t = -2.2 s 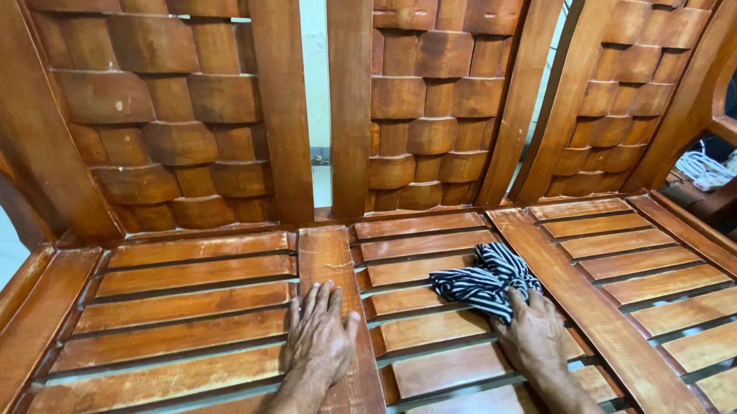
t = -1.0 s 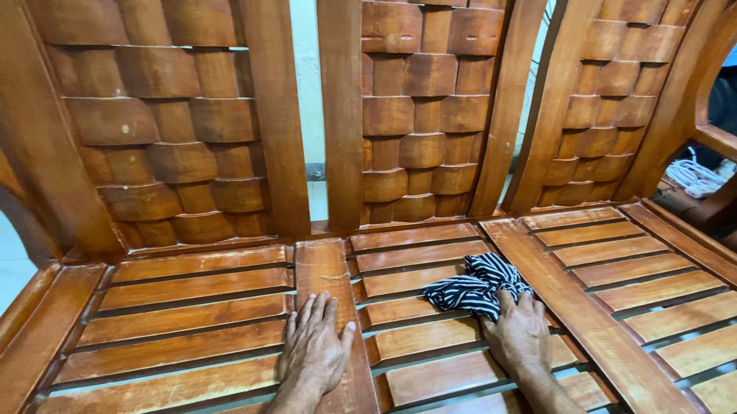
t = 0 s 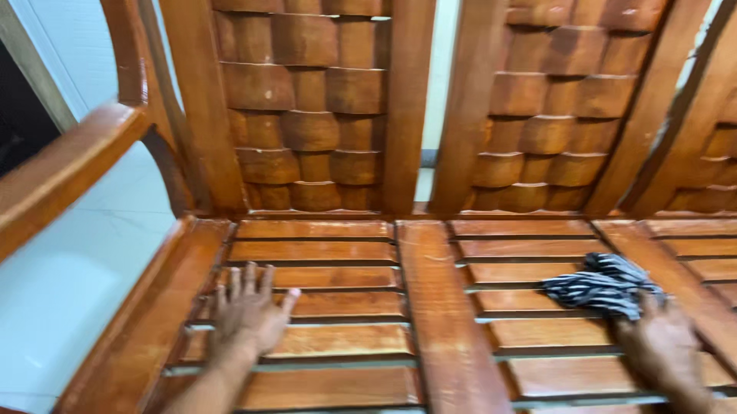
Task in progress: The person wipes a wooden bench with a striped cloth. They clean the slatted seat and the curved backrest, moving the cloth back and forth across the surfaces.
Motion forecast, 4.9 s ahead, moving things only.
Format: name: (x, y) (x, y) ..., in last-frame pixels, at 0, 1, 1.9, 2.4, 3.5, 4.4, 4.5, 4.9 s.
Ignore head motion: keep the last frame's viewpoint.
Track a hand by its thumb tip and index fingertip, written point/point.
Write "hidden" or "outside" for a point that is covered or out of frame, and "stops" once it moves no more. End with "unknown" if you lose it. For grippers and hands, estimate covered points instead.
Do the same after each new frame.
black and white striped cloth: (603, 286) (467, 232) (332, 288) (332, 288) (288, 262) (236, 261) (260, 243) (375, 256)
left hand: (293, 291)/(265, 267) (287, 290)/(267, 269) (281, 309)/(268, 274) (260, 268)/(249, 253) (301, 274)/(297, 291) (224, 251)/(218, 251) (264, 248)/(262, 254) (386, 287)/(392, 253)
right hand: (618, 320)/(645, 292) (477, 256)/(479, 242) (406, 268)/(421, 247) (437, 286)/(457, 265) stops

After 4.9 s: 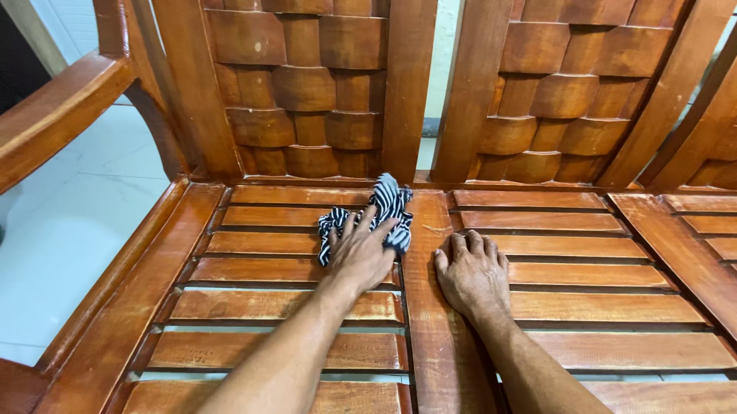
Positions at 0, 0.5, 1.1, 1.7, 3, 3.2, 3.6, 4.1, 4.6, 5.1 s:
black and white striped cloth: (371, 222) (213, 186) (415, 209) (370, 211) (646, 264) (658, 263) (426, 262) (686, 320) (543, 284) outside
left hand: (379, 254)/(388, 218) (235, 206)/(217, 190) (406, 247)/(412, 214) (385, 236)/(367, 227) (396, 272)/(367, 247) (399, 273)/(368, 248) (398, 278)/(370, 250) (400, 275)/(370, 249) (401, 276)/(371, 251) (392, 273)/(365, 247)
right hand: (438, 254)/(457, 235) (437, 252)/(458, 236) (434, 256)/(452, 240) (440, 245)/(461, 230) (628, 297)/(645, 262) (623, 284)/(650, 255) (453, 324)/(444, 290) (696, 298)/(709, 302) (530, 314)/(535, 283) outside

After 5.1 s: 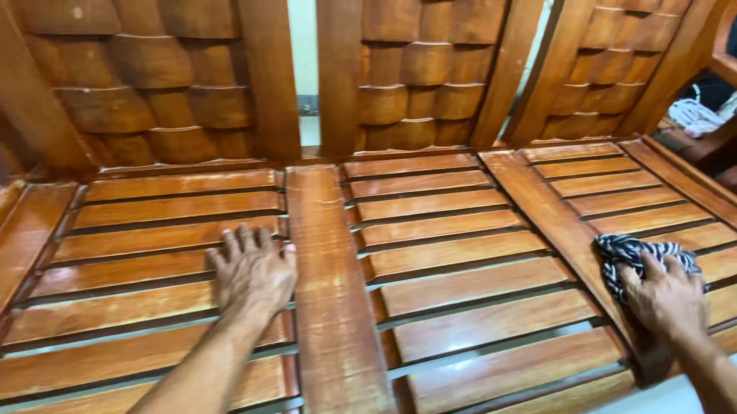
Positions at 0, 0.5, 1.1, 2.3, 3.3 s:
black and white striped cloth: (639, 261) (631, 255) (631, 259) (589, 253) (639, 248)
left hand: (288, 248)/(259, 227) (389, 237)/(357, 219) (524, 211)/(502, 189) (567, 220)/(556, 197) (566, 220)/(559, 199)
right hand: (608, 272)/(625, 251) (608, 258)/(634, 245) (602, 265)/(628, 251) (574, 282)/(578, 257) (647, 269)/(647, 256)

